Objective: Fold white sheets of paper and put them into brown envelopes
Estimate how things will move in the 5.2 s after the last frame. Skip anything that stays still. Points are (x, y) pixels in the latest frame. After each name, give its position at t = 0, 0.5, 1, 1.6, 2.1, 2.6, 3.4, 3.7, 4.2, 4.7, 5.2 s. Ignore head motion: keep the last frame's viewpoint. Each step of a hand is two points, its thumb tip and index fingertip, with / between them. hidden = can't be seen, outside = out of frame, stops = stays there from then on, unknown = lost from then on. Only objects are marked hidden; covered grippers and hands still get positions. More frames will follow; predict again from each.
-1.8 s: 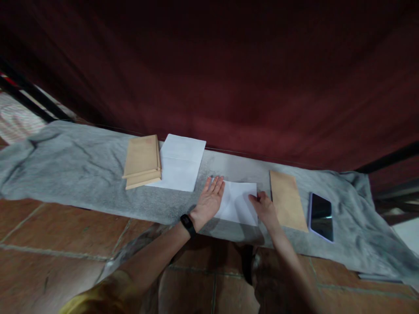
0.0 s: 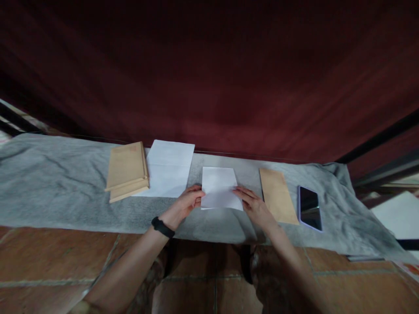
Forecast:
left hand: (206, 197)/(203, 191) (208, 198)/(206, 191) (212, 199)/(211, 198) (210, 193)/(209, 195) (211, 194)/(211, 185) (211, 195)/(210, 184) (210, 196)/(210, 189) (218, 201)/(222, 188) (220, 207)/(224, 192) (221, 206)/(217, 189) (217, 201)/(209, 186)
right hand: (246, 204)/(233, 191) (244, 206)/(232, 197) (240, 199)/(238, 202) (242, 195)/(240, 192) (241, 197)/(244, 186) (240, 198)/(242, 186) (238, 198)/(238, 190) (221, 205)/(222, 190) (221, 208)/(225, 193) (226, 209)/(234, 193) (229, 207)/(240, 192)

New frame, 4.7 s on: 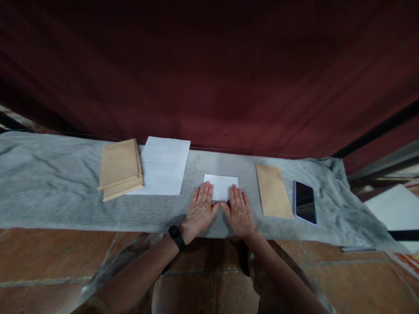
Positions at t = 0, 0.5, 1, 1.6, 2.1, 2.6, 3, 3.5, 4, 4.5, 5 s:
left hand: (217, 203)/(213, 185) (214, 198)/(205, 183) (226, 203)/(228, 189) (221, 196)/(221, 183) (216, 194)/(219, 181) (215, 190)/(210, 177) (214, 190)/(206, 177) (220, 192)/(217, 178) (224, 192)/(223, 180) (220, 191)/(221, 179) (222, 190)/(215, 177)
right hand: (222, 205)/(231, 189) (226, 204)/(236, 189) (232, 201)/(234, 189) (227, 193)/(231, 183) (218, 193)/(220, 182) (222, 193)/(230, 181) (227, 194)/(237, 181) (229, 196)/(239, 183) (230, 191)/(235, 180) (224, 190)/(225, 180) (228, 191)/(233, 179)

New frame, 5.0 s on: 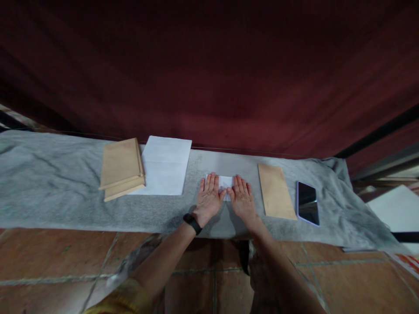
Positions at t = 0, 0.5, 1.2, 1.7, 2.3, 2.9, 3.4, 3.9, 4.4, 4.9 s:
left hand: (224, 191)/(217, 177) (225, 195)/(215, 178) (224, 195)/(216, 179) (226, 195)/(217, 180) (231, 212)/(230, 194) (231, 221)/(229, 202) (221, 210)/(222, 194) (220, 202)/(215, 186) (241, 213)/(241, 199) (240, 203)/(242, 193)
right hand: (230, 191)/(235, 179) (237, 193)/(239, 181) (225, 200)/(224, 187) (229, 194)/(230, 182) (232, 190)/(230, 180) (227, 193)/(229, 181) (227, 198)/(229, 185) (237, 194)/(238, 182) (243, 192)/(239, 183) (245, 190)/(242, 181)

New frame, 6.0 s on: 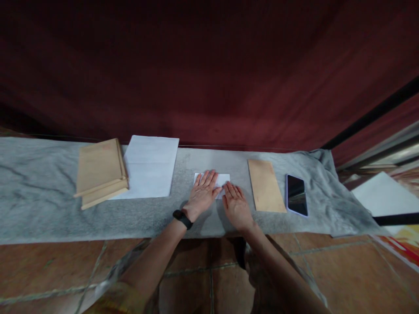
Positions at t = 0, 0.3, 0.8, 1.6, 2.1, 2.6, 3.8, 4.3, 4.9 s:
left hand: (220, 188)/(217, 176) (212, 187)/(208, 174) (204, 188)/(198, 174) (225, 206)/(226, 193) (226, 201)/(233, 190) (226, 193)/(229, 181) (217, 194)/(216, 179) (213, 193)/(206, 177) (200, 200)/(208, 190)
right hand: (224, 197)/(224, 186) (223, 201)/(226, 187) (222, 204)/(228, 189) (221, 192)/(221, 183) (228, 186)/(226, 180) (226, 189)/(224, 180) (220, 200)/(224, 184) stops

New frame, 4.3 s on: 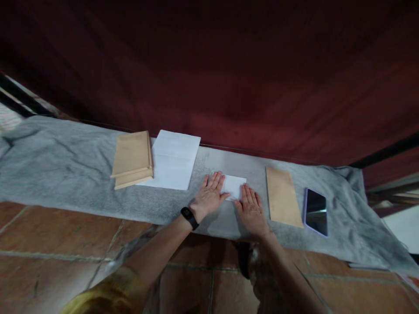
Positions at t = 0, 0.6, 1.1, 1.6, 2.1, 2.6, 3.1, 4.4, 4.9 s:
folded white sheet of paper: (228, 188) (228, 187) (234, 180) (235, 177) (226, 187) (229, 192) stops
left hand: (229, 194)/(224, 177) (216, 198)/(224, 190) (223, 184)/(227, 170) (223, 186)/(223, 176) (215, 176)/(215, 168) (212, 183)/(221, 175) (233, 203)/(232, 187) (220, 196)/(215, 182) (213, 196)/(210, 184)
right hand: (237, 203)/(242, 187) (236, 202)/(241, 187) (243, 193)/(236, 186) (244, 185)/(241, 185) (238, 198)/(238, 202) (241, 200)/(243, 208) (245, 197)/(248, 198) (231, 198)/(242, 187) (235, 199)/(240, 187)

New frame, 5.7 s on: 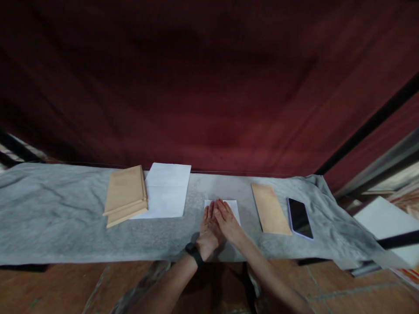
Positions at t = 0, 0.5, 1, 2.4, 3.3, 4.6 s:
left hand: (221, 225)/(224, 208) (217, 220)/(220, 205) (217, 218)/(213, 203) (220, 227)/(223, 210) (219, 223)/(217, 208) (208, 215)/(208, 205)
right hand: (217, 213)/(213, 203) (220, 215)/(219, 204) (225, 217)/(229, 204) (220, 220)/(221, 206) (229, 219)/(231, 205) (240, 225)/(235, 207)

